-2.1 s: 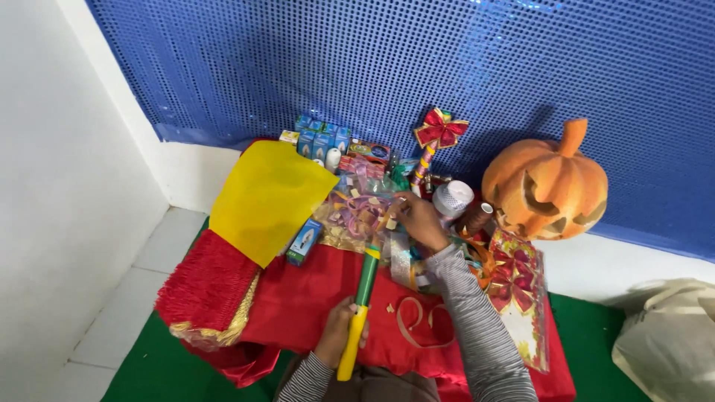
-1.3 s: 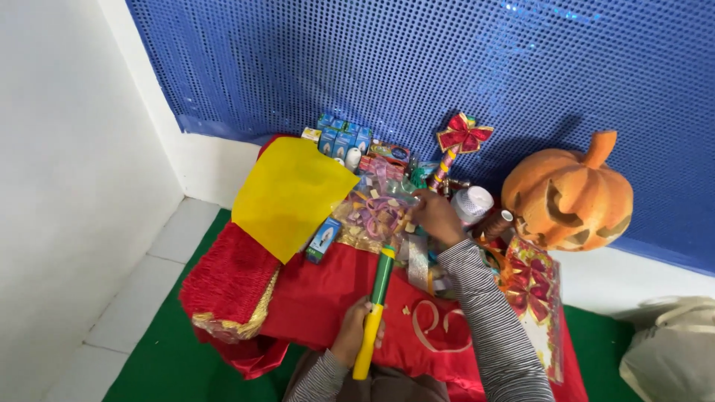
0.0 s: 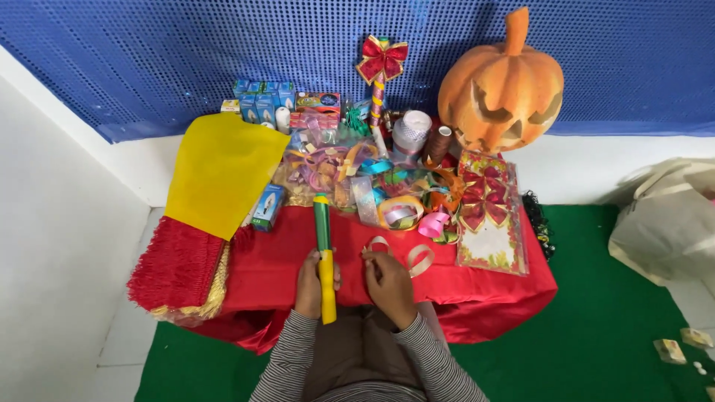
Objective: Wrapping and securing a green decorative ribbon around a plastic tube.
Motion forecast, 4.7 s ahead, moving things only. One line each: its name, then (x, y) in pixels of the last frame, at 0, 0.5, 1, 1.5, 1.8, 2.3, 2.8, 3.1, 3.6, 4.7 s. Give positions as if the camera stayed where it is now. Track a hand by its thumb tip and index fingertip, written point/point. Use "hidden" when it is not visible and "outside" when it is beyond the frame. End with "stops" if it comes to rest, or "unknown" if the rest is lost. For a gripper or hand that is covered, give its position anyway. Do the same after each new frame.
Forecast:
green and yellow tube: (326, 258) (328, 255) (330, 259) (330, 257) (331, 257) (333, 256) (334, 255) (333, 257) (332, 254) (344, 257)
curled cream ribbon strip: (402, 258) (401, 258) (397, 263) (394, 263) (393, 264) (395, 264) (396, 258) (399, 264) (376, 249) (376, 250)
left hand: (317, 251)/(333, 250) (320, 251)/(334, 251) (321, 253)/(334, 256) (321, 253)/(337, 252) (322, 254)/(337, 251) (323, 253)/(339, 250) (324, 254)/(338, 251) (323, 255)/(339, 252) (324, 252)/(332, 253) (344, 264)/(344, 249)
right hand: (369, 262)/(363, 260) (364, 264)/(359, 260) (366, 270)/(359, 265) (408, 259)/(401, 255) (431, 263)/(429, 252) (411, 275)/(408, 263) (412, 269)/(411, 264) (428, 270)/(426, 265) (394, 259)/(393, 249) (383, 266)/(384, 262)

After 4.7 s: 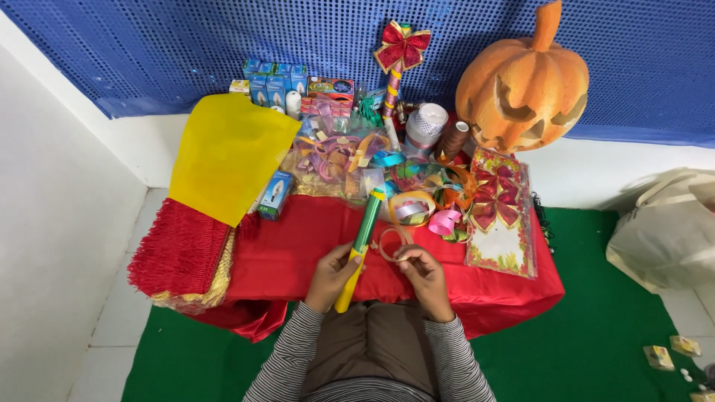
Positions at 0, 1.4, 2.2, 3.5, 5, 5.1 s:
green and yellow tube: (359, 250) (373, 261) stops
curled cream ribbon strip: (393, 245) (387, 267) (384, 266) (382, 262) stops
left hand: (359, 257)/(359, 242) (373, 274)/(365, 240) (373, 273)/(366, 239) (375, 272)/(379, 256) (374, 271)/(376, 249) (374, 271)/(377, 249)
right hand: (400, 261)/(400, 257) (393, 267)/(394, 253) (385, 268)/(392, 249) stops

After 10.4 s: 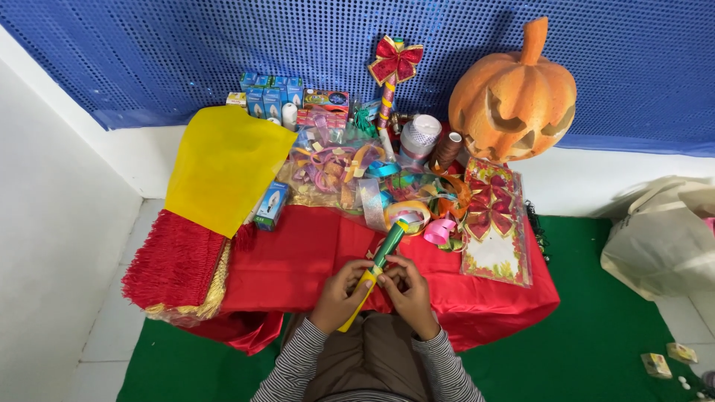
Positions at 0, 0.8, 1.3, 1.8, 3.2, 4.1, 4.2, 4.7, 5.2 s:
green and yellow tube: (372, 272) (374, 272) (373, 272) (373, 272) (373, 272) (373, 272) (373, 273) (373, 271) (355, 259)
curled cream ribbon strip: (377, 271) (378, 272) (377, 271) (378, 271) (379, 271) (384, 271) (384, 270) (389, 267) (411, 259)
left hand: (370, 286)/(372, 265) (370, 287)/(373, 268) (370, 286)/(374, 269) (370, 287)/(374, 267) (371, 286)/(373, 264) (370, 287)/(370, 260) (370, 287)/(370, 260) (369, 285)/(368, 259) (351, 270)/(346, 247)
right hand: (381, 280)/(387, 257) (381, 279)/(387, 257) (381, 279)/(387, 257) (381, 279)/(386, 256) (383, 279)/(390, 257) (388, 278)/(395, 258) (389, 278)/(396, 258) (394, 276)/(400, 259) (405, 274)/(417, 261)

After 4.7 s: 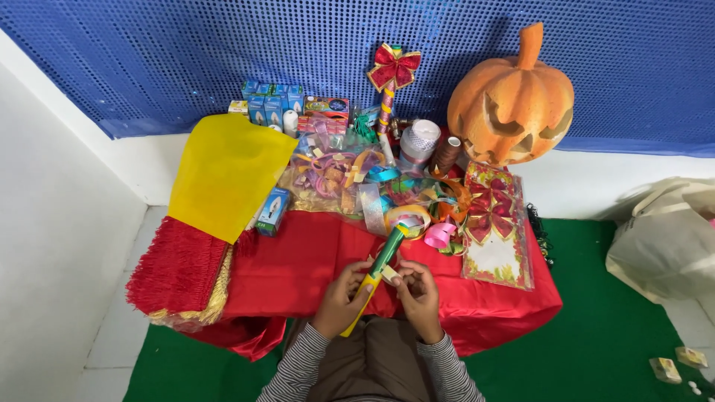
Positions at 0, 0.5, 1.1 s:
green and yellow tube: (373, 277) (355, 265) (358, 265)
curled cream ribbon strip: (390, 272) (411, 264) (470, 239)
left hand: (370, 291)/(369, 264) (352, 275)/(346, 253) (354, 276)/(346, 251)
right hand: (395, 282)/(401, 264) (405, 280)/(417, 266) (472, 229)/(476, 214)

